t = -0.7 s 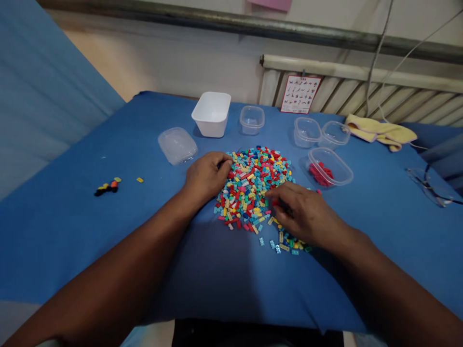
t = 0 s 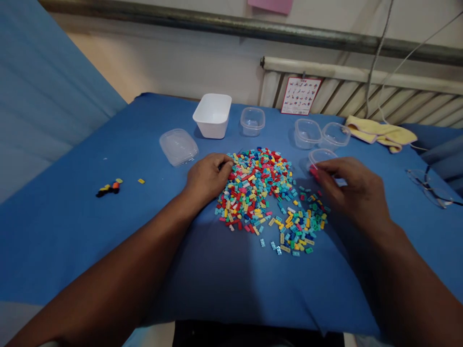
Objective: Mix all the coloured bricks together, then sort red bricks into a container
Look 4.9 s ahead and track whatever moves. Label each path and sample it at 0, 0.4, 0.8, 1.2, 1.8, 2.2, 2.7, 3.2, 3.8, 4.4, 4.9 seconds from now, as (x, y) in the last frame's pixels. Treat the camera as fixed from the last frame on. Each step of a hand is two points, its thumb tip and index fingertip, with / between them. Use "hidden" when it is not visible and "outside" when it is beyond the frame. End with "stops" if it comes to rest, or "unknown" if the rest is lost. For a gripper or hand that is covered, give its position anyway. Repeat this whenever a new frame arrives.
small red brick: hidden hidden hidden hidden (278, 201) (278, 199) (334, 157) hidden hidden hidden hidden
small red brick: hidden hidden hidden hidden hidden hidden hidden hidden (259, 204) (311, 172) hidden
right hand: (317, 176)/(307, 171) (294, 195)/(284, 190) (290, 200)/(279, 197) (287, 203)/(279, 202) (281, 204)/(277, 204) (281, 201)/(278, 204) (339, 163)/(335, 159) (270, 205)/(264, 204) (262, 207)/(257, 203) (315, 175)/(307, 169) (264, 230)/(259, 225)

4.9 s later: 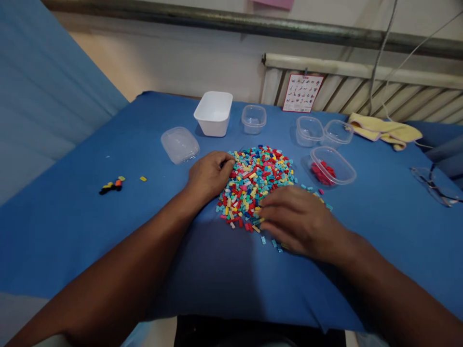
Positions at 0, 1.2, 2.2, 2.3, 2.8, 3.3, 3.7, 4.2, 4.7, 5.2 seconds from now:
small red brick: hidden (272, 217) (272, 217) (272, 217) (264, 219) (302, 187) (336, 159) hidden hidden hidden
right hand: (266, 227)/(261, 222) (295, 191)/(284, 187) (281, 217)/(276, 217) (277, 221)/(273, 222) (269, 222)/(267, 225) (265, 219)/(267, 225) (337, 164)/(334, 162) (341, 161)/(338, 157) (248, 233)/(237, 231) (255, 228)/(249, 228)

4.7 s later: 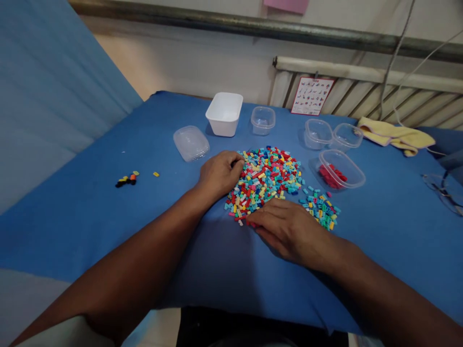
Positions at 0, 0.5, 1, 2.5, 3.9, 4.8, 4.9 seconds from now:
small red brick: (252, 224) (257, 220) (336, 163) hidden hidden hidden hidden
small red brick: hidden hidden (245, 220) (242, 221) (276, 194) (337, 166) (337, 164)
right hand: (256, 229)/(245, 227) (263, 225)/(256, 225) (346, 165)/(343, 159) (246, 228)/(236, 222) (281, 199)/(275, 199) (342, 171)/(339, 168) (345, 169)/(341, 166)

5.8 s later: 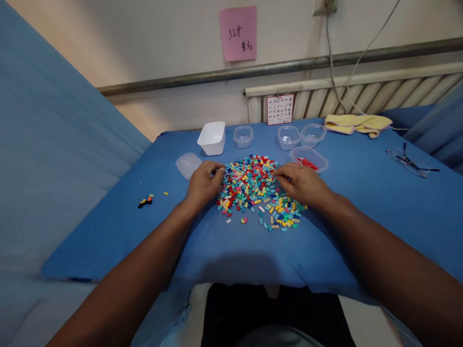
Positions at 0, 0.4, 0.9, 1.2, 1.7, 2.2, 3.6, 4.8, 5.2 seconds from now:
right hand: (277, 178)/(272, 179) (280, 175)/(274, 175) (279, 177)/(273, 177) (275, 183)/(269, 182) (283, 170)/(278, 168) (286, 165)/(281, 161) (300, 155)/(300, 153) (264, 178)/(258, 172) (265, 176)/(260, 175)

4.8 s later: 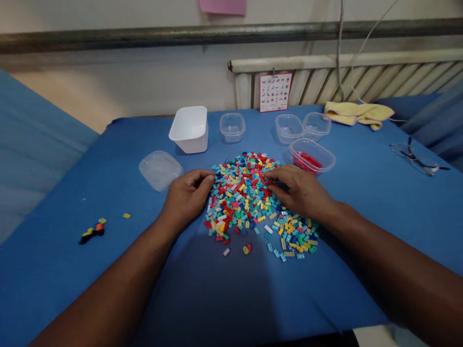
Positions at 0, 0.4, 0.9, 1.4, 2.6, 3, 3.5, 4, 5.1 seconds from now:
small red brick: (268, 180) (268, 182) (318, 149) hidden hidden hidden hidden hidden hidden
right hand: (269, 186)/(261, 179) (272, 185)/(264, 183) (320, 155)/(314, 149) (280, 183)/(273, 177) (299, 170)/(289, 165) (287, 191)/(280, 192) (292, 210)/(274, 210) (287, 225)/(268, 231) (280, 240)/(258, 246)

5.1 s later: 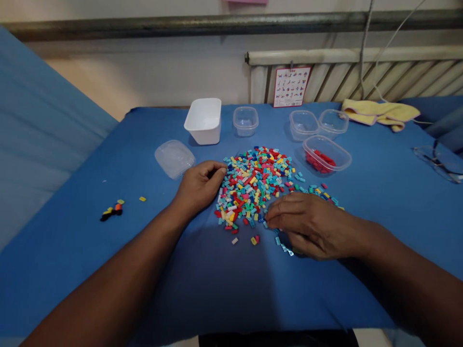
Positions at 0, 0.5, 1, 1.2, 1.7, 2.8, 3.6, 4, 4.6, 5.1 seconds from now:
right hand: (287, 233)/(266, 236) (283, 240)/(259, 241) (261, 256)/(247, 257) (250, 281)/(232, 271) (252, 243)/(240, 224) (299, 212)/(287, 212) (295, 188)/(289, 190) (294, 188)/(291, 190) (286, 189)/(281, 191) (286, 194)/(282, 195)

